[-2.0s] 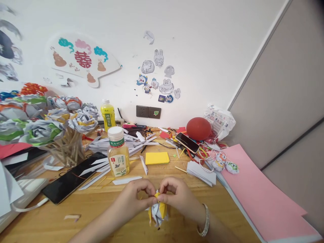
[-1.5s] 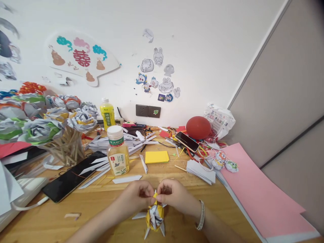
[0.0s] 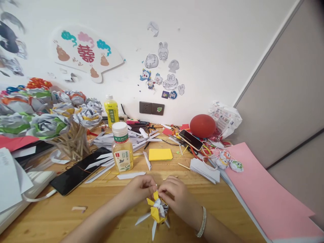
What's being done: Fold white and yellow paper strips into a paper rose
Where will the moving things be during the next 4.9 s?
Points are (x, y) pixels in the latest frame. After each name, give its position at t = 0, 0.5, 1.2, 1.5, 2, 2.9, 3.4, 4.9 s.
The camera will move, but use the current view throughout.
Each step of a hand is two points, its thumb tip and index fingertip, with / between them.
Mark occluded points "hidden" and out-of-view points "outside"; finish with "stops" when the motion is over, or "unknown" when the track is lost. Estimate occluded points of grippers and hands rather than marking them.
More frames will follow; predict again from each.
yellow and white paper rose: (158, 210) (157, 209) (161, 205) (160, 205) (158, 204) (157, 199) (159, 205) (157, 194)
left hand: (162, 188)/(155, 193) (162, 186)/(155, 191) (160, 183)/(155, 187) (160, 182)/(155, 186) (158, 183)/(154, 189) (155, 179)/(154, 186) (157, 185)/(156, 195) (158, 185)/(161, 183)
right hand: (158, 192)/(158, 198) (159, 195)/(156, 197) (165, 193)/(159, 198) (168, 194)/(160, 199) (164, 197)/(153, 197) (164, 194)/(153, 191) (169, 181)/(163, 181) (164, 185)/(160, 185)

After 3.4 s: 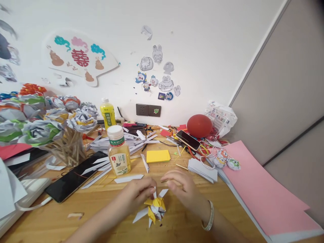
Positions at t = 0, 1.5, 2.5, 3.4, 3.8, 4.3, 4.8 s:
yellow and white paper rose: (156, 207) (155, 196) (155, 196) (155, 201) (156, 212) stops
left hand: (155, 187)/(154, 197) (156, 187)/(158, 185) (155, 186)/(156, 188) (158, 191)/(154, 196) (159, 197)/(155, 202) (155, 193)/(153, 198) (153, 190)/(151, 201)
right hand: (166, 182)/(160, 183) (161, 186)/(157, 187) (161, 189)/(158, 186) (159, 191)/(159, 193) (159, 200)/(159, 199) (159, 196)/(159, 197) (156, 197)/(160, 202)

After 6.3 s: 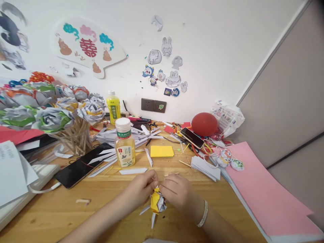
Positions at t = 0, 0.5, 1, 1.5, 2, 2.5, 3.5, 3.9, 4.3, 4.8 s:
yellow and white paper rose: (158, 202) (157, 202) (155, 196) (155, 196) (159, 177) (163, 179) (162, 177) (151, 165) (153, 172) (155, 171)
left hand: (158, 182)/(155, 186) (157, 183)/(154, 187) (155, 178)/(153, 184) (155, 176)/(154, 182) (155, 164)/(153, 163) (164, 185)/(166, 171) (162, 184)/(162, 170) (154, 169)/(148, 160) (153, 177)/(158, 167) (154, 177)/(159, 163)
right hand: (161, 189)/(162, 195) (162, 195)/(159, 199) (160, 197)/(153, 191) (159, 197)/(151, 190) (160, 191)/(162, 166) (163, 192)/(164, 173) (168, 186)/(165, 167) (165, 174)/(165, 161) (174, 170)/(171, 166) (173, 171)/(173, 172)

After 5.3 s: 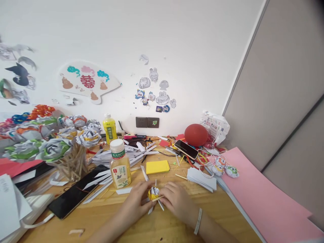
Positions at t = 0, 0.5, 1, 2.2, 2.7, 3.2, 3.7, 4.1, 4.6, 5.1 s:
short thin wooden stick: (158, 198) (156, 200) (158, 201) hidden hidden (165, 187) stops
left hand: (155, 200)/(157, 184) (155, 201)/(159, 191) (155, 198)/(158, 201) (154, 198)/(156, 205) (152, 197)/(155, 203) (155, 198)/(157, 201) (155, 202)/(158, 187) (156, 203)/(160, 187) (149, 200)/(159, 186) (151, 202)/(158, 184)
right hand: (160, 199)/(159, 198) (159, 201)/(158, 201) (160, 203)/(159, 203) (157, 201)/(159, 204) (156, 203)/(157, 204) (168, 188)/(166, 187) (157, 209)/(156, 192) (156, 207)/(156, 194) (161, 199)/(158, 199) (169, 186)/(168, 189)

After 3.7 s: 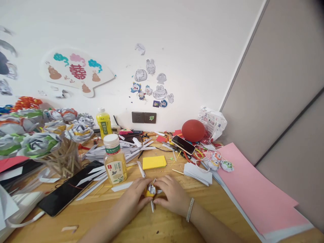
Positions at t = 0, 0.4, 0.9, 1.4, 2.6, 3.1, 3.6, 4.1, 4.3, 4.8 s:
short thin wooden stick: (159, 181) (159, 181) (159, 181) (161, 181) (155, 195) (156, 196) (157, 195) (155, 197) stops
right hand: (153, 203)/(152, 187) (153, 202)/(153, 189) (157, 194)/(154, 194) (165, 181)/(164, 184) (153, 197)/(152, 198) (153, 197)/(152, 198) (154, 198)/(155, 200) (155, 197)/(152, 199) (154, 196)/(152, 199) (157, 195)/(153, 195)

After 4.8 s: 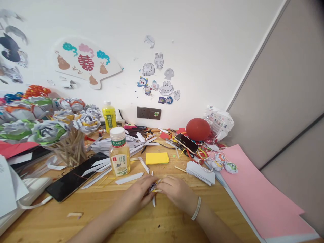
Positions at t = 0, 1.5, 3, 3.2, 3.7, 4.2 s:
right hand: (159, 191)/(155, 189) (158, 193)/(155, 196) (158, 196)/(155, 196) (158, 196)/(155, 197) (158, 192)/(155, 198) (157, 193)/(158, 192)

